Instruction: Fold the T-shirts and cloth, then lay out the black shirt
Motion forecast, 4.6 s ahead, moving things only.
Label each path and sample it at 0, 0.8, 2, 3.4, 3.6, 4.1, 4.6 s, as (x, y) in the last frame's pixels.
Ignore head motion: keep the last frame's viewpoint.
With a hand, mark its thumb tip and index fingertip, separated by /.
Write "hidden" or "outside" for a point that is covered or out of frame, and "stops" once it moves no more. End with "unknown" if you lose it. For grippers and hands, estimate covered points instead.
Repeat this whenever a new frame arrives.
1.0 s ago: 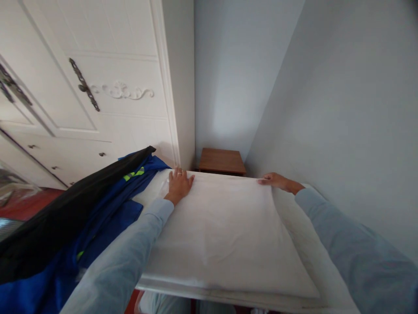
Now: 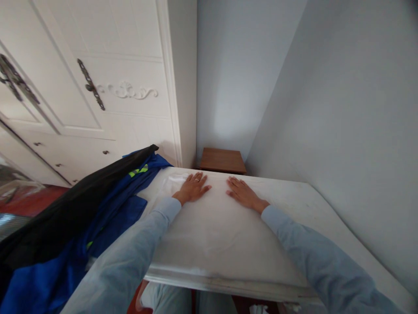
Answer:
white cloth: (219, 223) (213, 217) (217, 217) (215, 218) (211, 218) stops
left hand: (208, 186)/(206, 177) (177, 181)/(176, 175) (168, 227)/(168, 210) (220, 297)/(227, 256) (224, 294)/(230, 273) (218, 304)/(233, 285) (217, 313)/(232, 284)
right hand: (227, 192)/(225, 182) (254, 189)/(253, 181) (279, 263)/(272, 235) (237, 250)/(224, 246) (232, 237)/(217, 236) (231, 262)/(219, 232) (243, 257)/(233, 226)

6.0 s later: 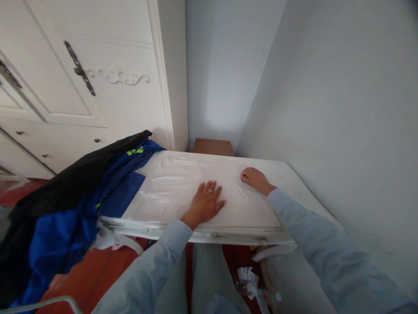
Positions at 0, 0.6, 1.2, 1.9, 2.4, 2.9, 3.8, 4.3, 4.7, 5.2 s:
white cloth: (206, 183) (204, 183) (205, 183) (206, 182) (199, 188) (186, 192) (187, 197) (203, 193) (206, 188) (206, 189)
left hand: (224, 202)/(220, 188) (225, 202)/(223, 189) (226, 204)/(224, 190) (227, 205)/(224, 190) (225, 204)/(223, 189) (220, 201)/(230, 188) (218, 203)/(219, 187) (196, 194)/(196, 186) (161, 188)/(155, 184) (161, 192)/(155, 182)
right hand: (242, 176)/(242, 180) (244, 179)/(245, 180) (250, 180)/(250, 183) (240, 186)/(240, 175) (170, 186)/(170, 177) (160, 169)/(162, 161) (145, 184)/(146, 173) (226, 178)/(226, 168) (256, 188)/(256, 186) (258, 184)/(254, 183)

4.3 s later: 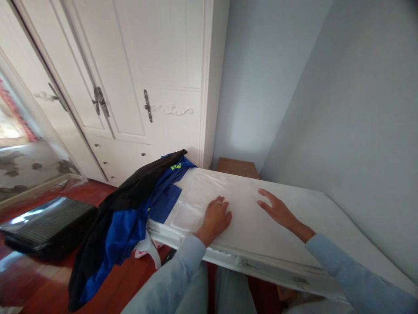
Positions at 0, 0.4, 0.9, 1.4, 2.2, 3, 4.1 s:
left hand: (229, 212)/(228, 204) (196, 201)/(190, 196) (196, 205)/(190, 195) (190, 199)/(184, 195) (170, 216)/(165, 210) (190, 218)/(185, 221) (173, 207)/(171, 207)
right hand: (259, 200)/(257, 190) (292, 217)/(290, 214) (293, 212)/(288, 210) (296, 217)/(292, 214) (300, 236)/(297, 227) (223, 263)/(219, 249) (292, 234)/(288, 225)

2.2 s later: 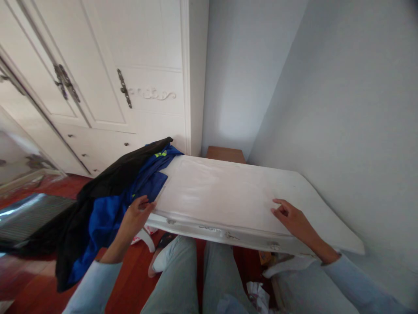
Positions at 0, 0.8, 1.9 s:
left hand: (153, 201)/(148, 196) (172, 200)/(168, 203) (155, 192)/(153, 192)
right hand: (272, 207)/(270, 201) (203, 235)/(200, 224) (264, 206)/(262, 199)

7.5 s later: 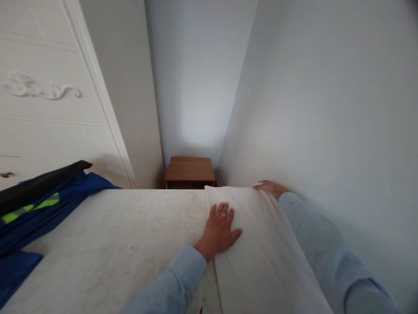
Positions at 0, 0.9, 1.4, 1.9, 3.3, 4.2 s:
white cloth: (258, 251) (258, 253) (259, 254) (258, 256) (270, 260) (264, 258)
right hand: (253, 187)/(256, 184) (256, 182)/(256, 183) (251, 188)/(249, 191) (252, 185)/(252, 191) (254, 267)/(253, 241) (299, 280)/(291, 257)

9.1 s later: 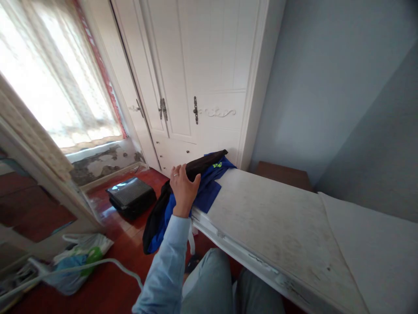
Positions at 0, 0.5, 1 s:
black shirt: (168, 190) (189, 162) (202, 179)
left hand: (197, 175)/(188, 165) (191, 139)/(191, 141) (202, 95)/(198, 104)

